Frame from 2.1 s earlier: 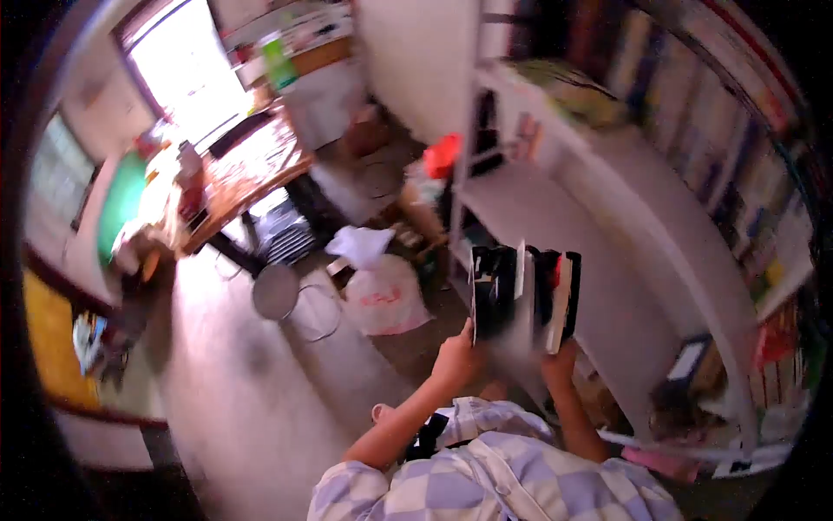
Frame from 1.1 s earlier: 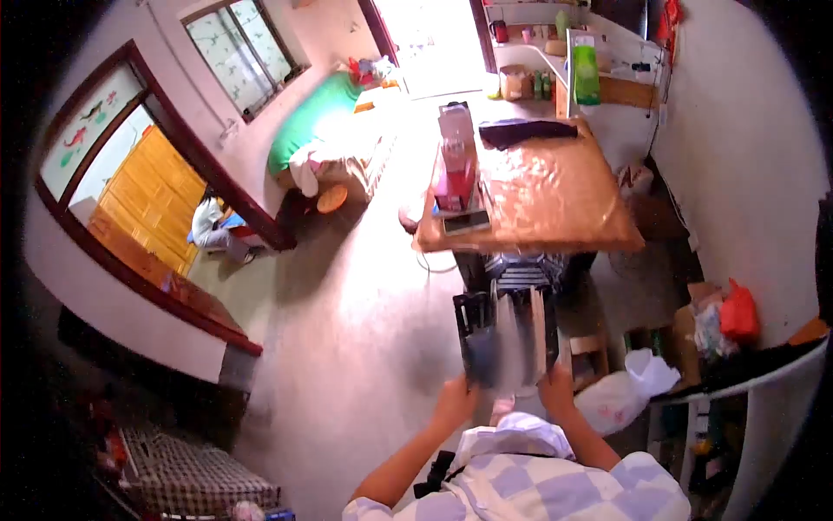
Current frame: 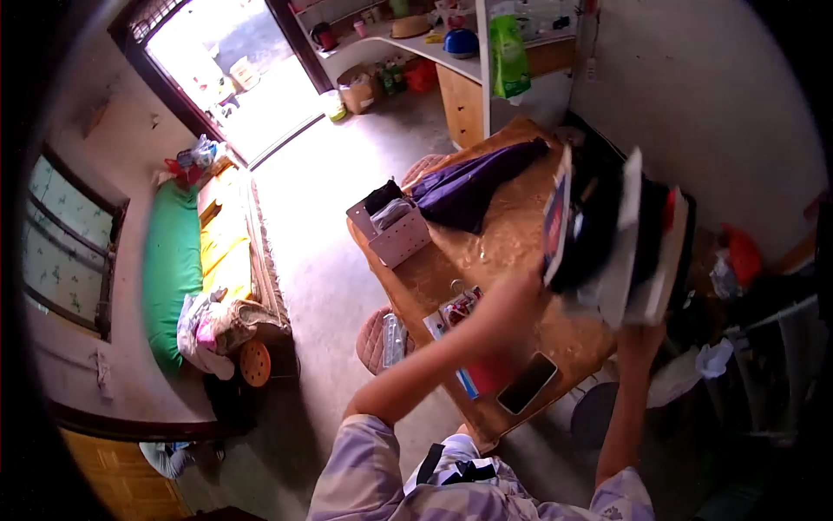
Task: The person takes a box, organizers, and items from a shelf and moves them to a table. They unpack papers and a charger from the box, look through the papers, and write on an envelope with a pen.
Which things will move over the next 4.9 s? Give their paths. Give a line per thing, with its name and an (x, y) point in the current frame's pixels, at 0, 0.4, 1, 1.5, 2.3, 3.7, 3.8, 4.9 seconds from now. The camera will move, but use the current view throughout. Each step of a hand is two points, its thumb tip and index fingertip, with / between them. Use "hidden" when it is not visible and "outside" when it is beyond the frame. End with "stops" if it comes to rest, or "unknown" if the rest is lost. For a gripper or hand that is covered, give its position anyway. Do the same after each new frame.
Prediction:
black book organizer with books: (617, 241) (419, 198) (397, 247) (429, 265) (425, 263) hidden hidden hidden
left hand: (541, 289)/(541, 257) (368, 256)/(378, 255) (350, 260)/(353, 258) (379, 271)/(384, 266) (368, 323)/(372, 325) (637, 477)/(633, 476) (670, 479)/(666, 478) unknown
right hand: (626, 308)/(636, 289) (467, 277)/(480, 252) (395, 296)/(402, 285) (420, 310)/(431, 308) (400, 357)/(398, 352) unknown

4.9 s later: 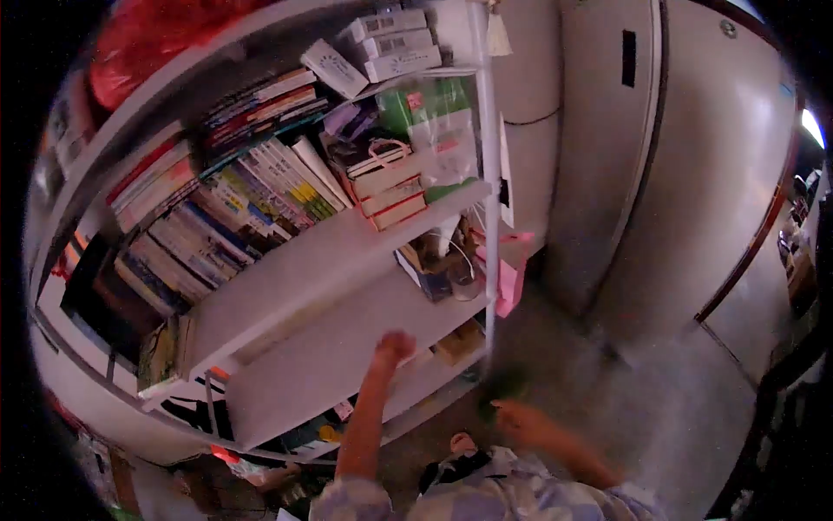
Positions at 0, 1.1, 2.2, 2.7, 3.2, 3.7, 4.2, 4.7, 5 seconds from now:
open cardboard box: (436, 260) (383, 319) (357, 344) (366, 342) stops
small clear plastic container: hidden (468, 293) (453, 296) (467, 302) (489, 323) (524, 278) (570, 201) (523, 216) (501, 235)
left hand: (408, 347)/(405, 347) (343, 339)/(339, 329) (311, 372)/(316, 367) (345, 392)/(336, 388) (475, 364)/(479, 342) (514, 328)/(514, 308) (554, 243)/(551, 228) (554, 269)/(545, 260) (561, 284)/(550, 278)
right hand: (497, 430)/(487, 409) (471, 312)/(472, 286) (460, 312)/(464, 285) (491, 318)/(479, 287) (493, 351)/(490, 305) (531, 300)/(513, 260) (579, 217)/(561, 189) (530, 223)/(504, 202) (512, 247)/(492, 219)

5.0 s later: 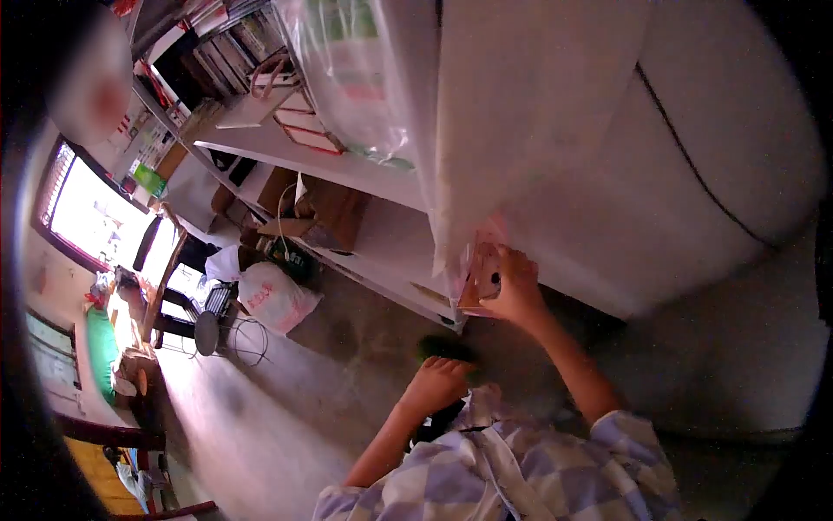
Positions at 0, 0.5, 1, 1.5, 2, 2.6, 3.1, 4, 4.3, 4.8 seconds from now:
open cardboard box: (312, 212) (312, 212) (312, 212) (340, 201) (334, 216) (299, 243) (211, 323) (144, 333) (132, 294) (133, 274)
left hand: (462, 384)/(470, 366) (411, 376)/(416, 364) (279, 331)/(285, 323) (248, 235)/(251, 225) (279, 190)/(279, 196) (232, 247)/(241, 247) (180, 351)/(186, 348) (134, 350)/(137, 354) (121, 309)/(124, 309) (124, 288)/(127, 289)
right hand: (481, 296)/(497, 245) (492, 296)/(495, 273) (303, 266)/(309, 252) (357, 175)/(373, 168) (383, 202)/(392, 201) (364, 240)/(371, 245) (225, 283)/(232, 291) (143, 313)/(146, 310) (134, 276)/(137, 275) (135, 260)/(139, 257)

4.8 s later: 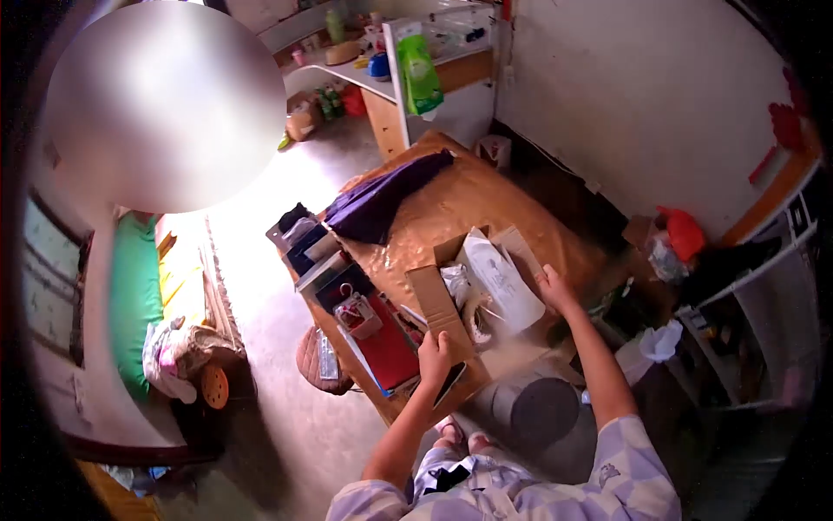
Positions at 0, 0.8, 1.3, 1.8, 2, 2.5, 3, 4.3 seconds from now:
open cardboard box: (482, 297) (478, 301) (482, 292) (476, 292) (480, 277) stops
white drawstring pouch: (454, 283) (454, 283) (454, 283) (454, 283) (454, 283) (434, 306) (369, 255) (423, 224)
white charging cable: (474, 319) (474, 319) (474, 319) (474, 319) (474, 319) (474, 319) (474, 319) (502, 239)
white printed paper sheet: (501, 280) (494, 262) (478, 270) (472, 267) (490, 265) (495, 259) (497, 257) (489, 249)
left hand: (445, 332)/(440, 330) (450, 362)/(444, 368) (442, 315)/(439, 318) (444, 319)/(430, 319) (451, 308)/(427, 289) (446, 277)/(436, 260) (376, 216)/(367, 197) (470, 320)/(465, 305)
right hand: (537, 275)/(542, 269) (517, 288)/(528, 282) (498, 329)/(496, 319) (501, 317)/(502, 309) (520, 293)/(524, 285) (522, 284)/(518, 259) (524, 282)/(519, 254) (568, 187)/(569, 191)

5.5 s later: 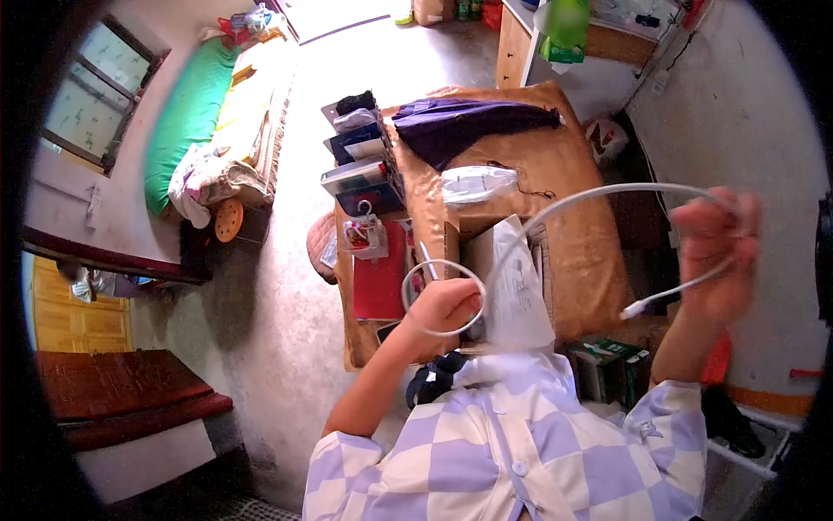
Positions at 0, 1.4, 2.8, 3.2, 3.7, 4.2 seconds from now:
white charging cable: (573, 199) (564, 226) (535, 274) (497, 272) (430, 253) (424, 215)
white charger plug: hidden hidden (449, 334) (398, 341) (393, 367) (370, 342)
left hand: (482, 301)/(484, 299) (486, 323)/(492, 301) (467, 353)/(465, 325) (418, 358)/(403, 305) (374, 353)/(413, 342) (344, 333)/(367, 312)
right hand: (750, 245)/(735, 229) (578, 266)/(562, 278) (492, 298)/(500, 286) (405, 308)/(400, 296) (458, 204)/(438, 219) (532, 202)/(519, 220)

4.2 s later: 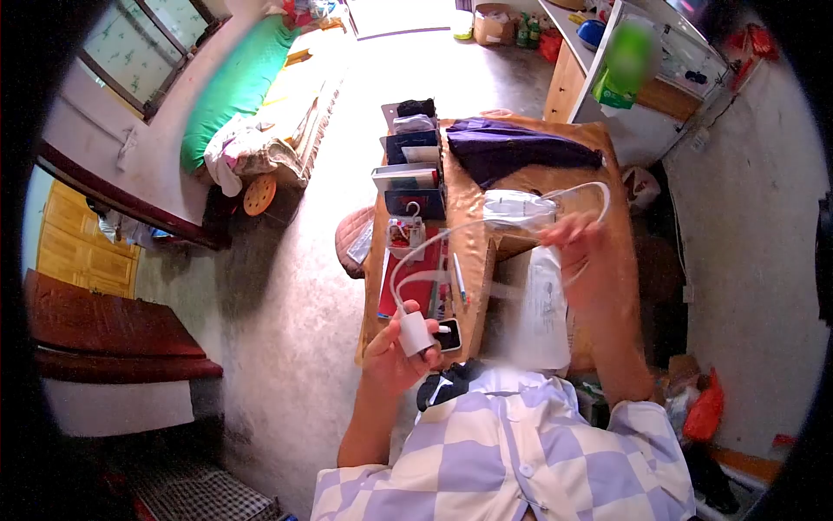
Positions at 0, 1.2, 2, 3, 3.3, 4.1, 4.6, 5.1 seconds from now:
white charging cable: (501, 224) (391, 313) (425, 300) (425, 290) stops
white charger plug: (414, 333) (384, 335) (403, 305) (397, 295) stops
white printed paper sheet: (544, 306) (544, 306) (544, 306) (554, 291) (571, 294) (570, 286) (634, 260) (594, 296)
left hand: (389, 321)/(415, 305) (394, 339)/(383, 324) (413, 304)/(391, 288) (481, 335)/(476, 314) (475, 329)/(482, 316) (468, 316)/(467, 306) stops
right hand: (590, 231)/(576, 244) (446, 388)/(427, 359) (561, 332)/(558, 319) (517, 353)/(519, 348) (526, 354)/(528, 348) (579, 322)/(587, 321) (666, 314)/(668, 310) (577, 338)/(575, 337)

